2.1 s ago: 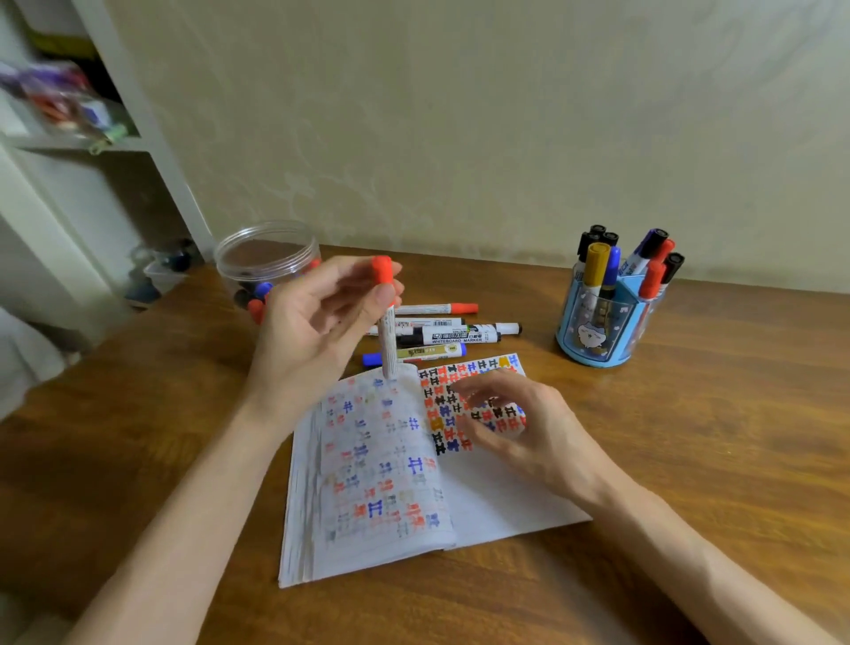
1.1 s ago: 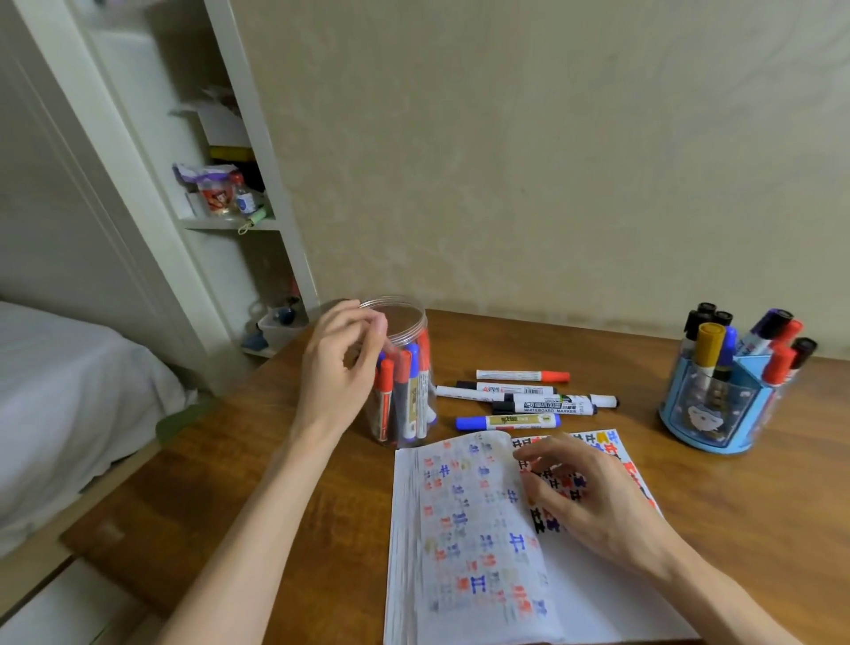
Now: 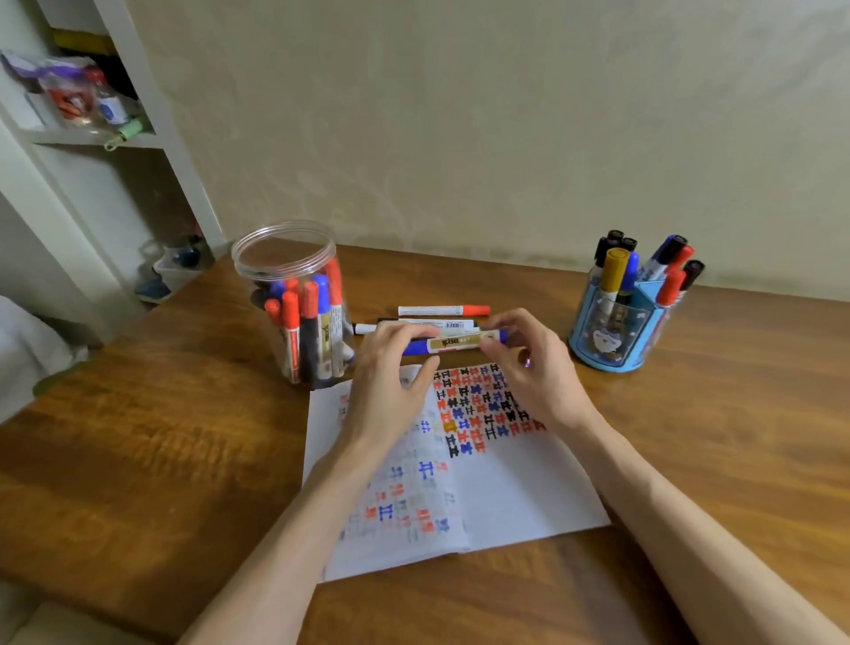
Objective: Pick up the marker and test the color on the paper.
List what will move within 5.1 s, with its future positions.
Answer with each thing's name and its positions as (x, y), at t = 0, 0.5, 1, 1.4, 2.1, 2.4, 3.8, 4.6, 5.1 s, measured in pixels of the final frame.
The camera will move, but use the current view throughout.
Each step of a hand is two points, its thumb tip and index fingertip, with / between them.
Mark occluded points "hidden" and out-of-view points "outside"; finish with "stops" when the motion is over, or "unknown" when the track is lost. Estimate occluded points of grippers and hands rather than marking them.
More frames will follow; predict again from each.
blue marker with gold label: (454, 342) (536, 385) (548, 387) (535, 381) (545, 390) (532, 388) (534, 392) (565, 397) (554, 403)
left hand: (436, 358)/(435, 329) (503, 417)/(506, 389) (499, 407)/(510, 419) (502, 410)/(506, 405) (493, 410)/(487, 441) (494, 414)/(498, 408) (499, 414)/(504, 416) (467, 404)/(467, 396) (464, 410)/(458, 396)
right hand: (482, 340)/(486, 330) (512, 380)/(507, 398) (519, 389)/(510, 401) (519, 382)/(506, 392) (517, 387)/(510, 415) (507, 377)/(504, 408) (513, 380)/(508, 411) (521, 402)/(523, 419) (509, 410)/(516, 427)

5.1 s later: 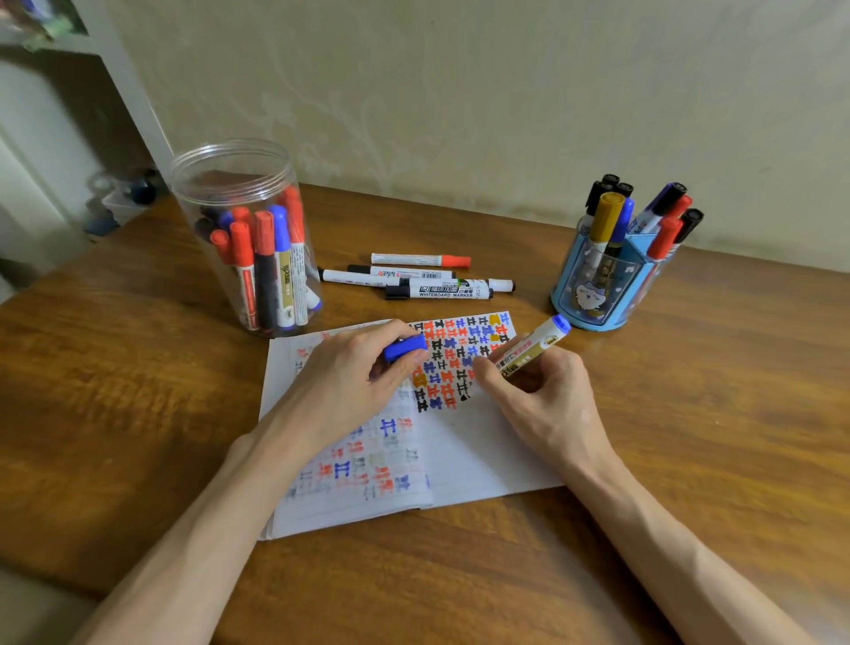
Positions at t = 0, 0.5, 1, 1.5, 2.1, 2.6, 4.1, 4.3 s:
blue marker with gold label: (523, 351) (521, 352) (520, 355) (521, 358) (526, 351) (552, 338) (469, 351) (473, 352)
left hand: (427, 357)/(422, 343) (428, 360)/(423, 347) (428, 360)/(423, 347) (427, 359)/(421, 348) (427, 361)/(423, 348) (425, 369)/(434, 342) (414, 357)/(424, 320) (418, 356)/(427, 324)
right hand: (476, 358)/(482, 376) (473, 362)/(481, 377) (471, 366)/(480, 380) (471, 366)/(478, 379) (480, 362)/(486, 380) (506, 335)/(508, 341) (489, 348)/(489, 350) (492, 347)/(492, 350)

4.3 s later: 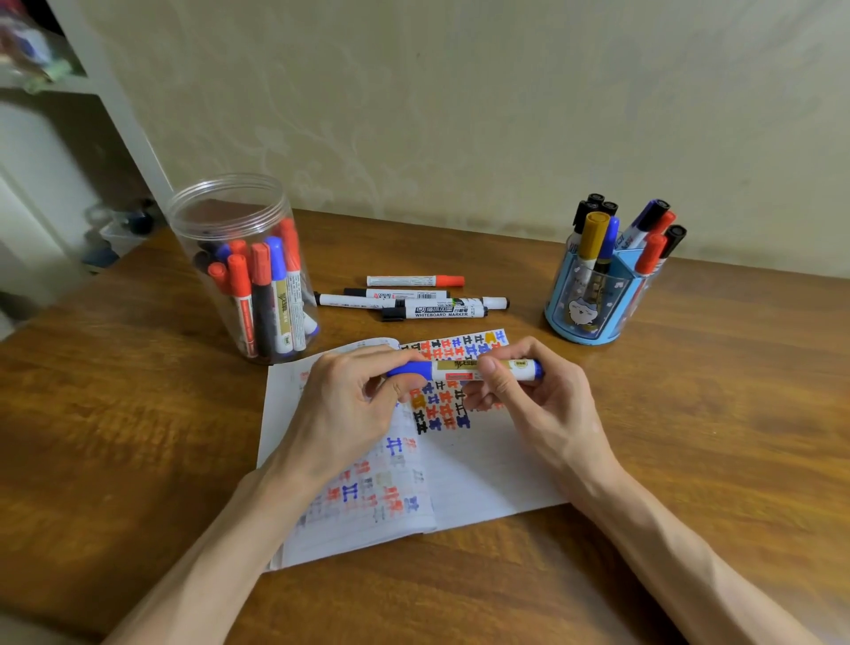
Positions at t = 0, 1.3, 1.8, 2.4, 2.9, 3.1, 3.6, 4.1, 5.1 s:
blue marker with gold label: (467, 370) (178, 92) (224, 206) (280, 294) stops
black-capped whiteboard marker: (433, 310) (433, 310) (433, 310) (433, 310) (424, 311) (441, 305) (525, 350) (560, 342) (528, 363)
left hand: (412, 376)/(420, 344) (187, 70)/(124, 7) (228, 177)/(216, 143) (319, 253)/(293, 225) (399, 316)/(394, 298) (409, 309)/(409, 297) (479, 376)/(480, 362) (415, 345)/(429, 354) (427, 367)/(431, 358)
right hand: (485, 365)/(485, 369) (474, 399)/(462, 370) (458, 397)/(446, 366) (449, 392)/(439, 365) (450, 383)/(442, 358) (462, 372)/(462, 352) (504, 336)/(502, 373) (530, 331)/(525, 356) (482, 378)/(484, 387)

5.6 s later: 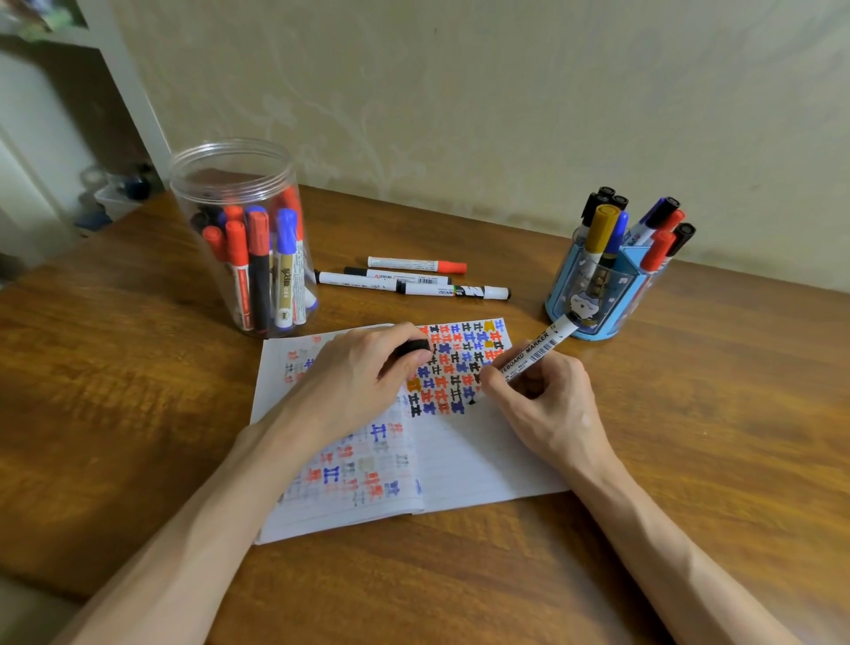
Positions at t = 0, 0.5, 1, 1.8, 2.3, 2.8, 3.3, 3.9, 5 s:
black-capped whiteboard marker: (533, 351) (534, 350) (527, 354) (550, 345) (506, 351) (501, 348) (411, 331) outside hidden
left hand: (428, 352)/(432, 342) (430, 354)/(434, 343) (430, 355)/(433, 341) (449, 382)/(453, 353) (453, 370)/(449, 346) (452, 367)/(453, 347) (393, 306)/(395, 295) outside (302, 399)/(310, 382)
right hand: (482, 367)/(490, 379) (484, 367)/(493, 379) (479, 370)/(486, 381) (498, 348)/(500, 355) (499, 338)/(478, 344) (492, 352)/(491, 349) (452, 385)/(448, 370) (55, 513)/(31, 481) (434, 392)/(417, 378)

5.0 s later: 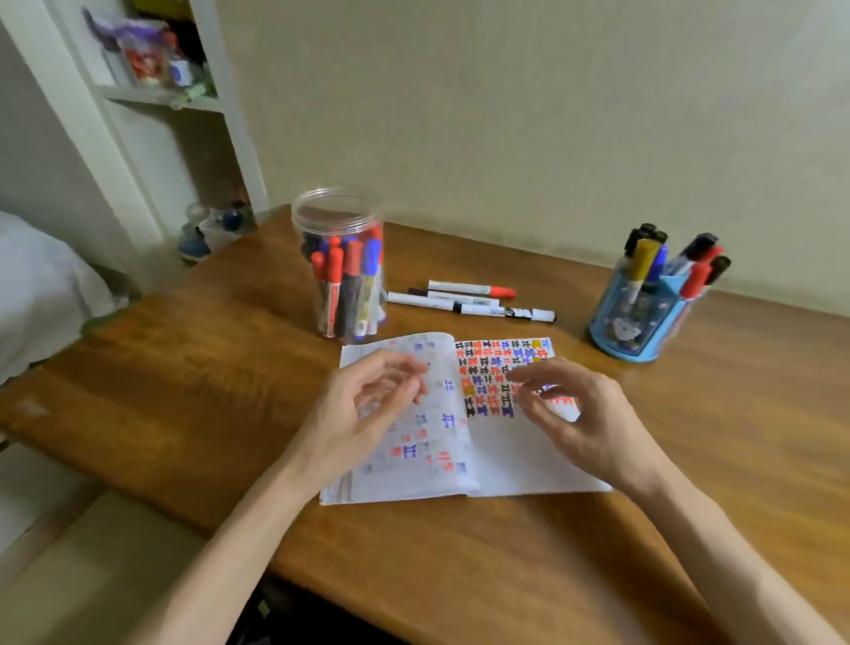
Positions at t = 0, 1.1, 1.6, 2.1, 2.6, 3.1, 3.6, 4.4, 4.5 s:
white marker with black and green band: (506, 311) (592, 316) (640, 350) (642, 372) (637, 370) (632, 375) stops
left hand: (422, 383)/(427, 371) (561, 320)/(557, 316) (595, 381)/(600, 354) (581, 387)/(572, 407) (548, 362)/(536, 378) (533, 368)/(521, 364) (532, 368)/(518, 369) (532, 367)/(520, 365) (531, 366)/(522, 361)
right hand: (521, 395)/(507, 381) (591, 380)/(626, 317) (623, 347)/(614, 363) (605, 363)/(592, 380) (590, 369)/(585, 384) (584, 376)/(581, 387) (582, 379)/(584, 395) stops

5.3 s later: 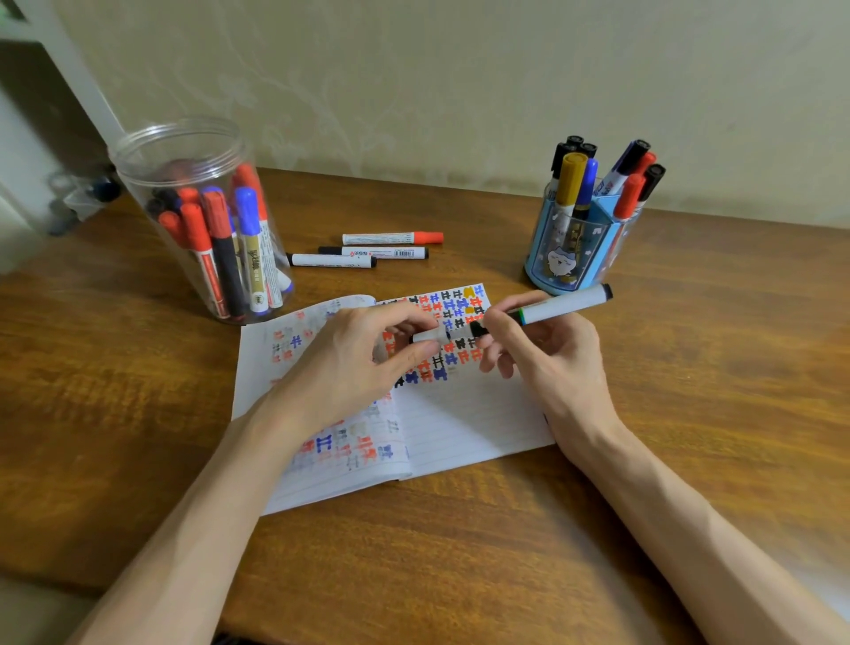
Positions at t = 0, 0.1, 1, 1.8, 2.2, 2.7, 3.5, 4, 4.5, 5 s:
white marker with black and green band: (542, 310) (528, 315) (504, 316) (254, 312) outside hidden hidden hidden hidden hidden
slim white marker with black ends: (332, 261) (332, 261) (332, 261) (332, 261) (332, 261) (332, 261) (332, 261) (335, 252) (527, 270) (499, 300)
left hand: (439, 344)/(445, 326) (442, 346)/(449, 328) (439, 336)/(447, 317) (250, 248)/(264, 244) outside outside (350, 283)/(354, 258) (373, 257)/(383, 238) (503, 276)/(515, 234) (466, 332)/(467, 317)
right hand: (491, 312)/(489, 316) (478, 322)/(477, 323) (485, 320)/(470, 319) (405, 359)/(397, 332) (131, 441)/(114, 405) outside (433, 344)/(423, 325) (462, 336)/(450, 315) (460, 317)/(472, 289) (491, 295)/(481, 319)

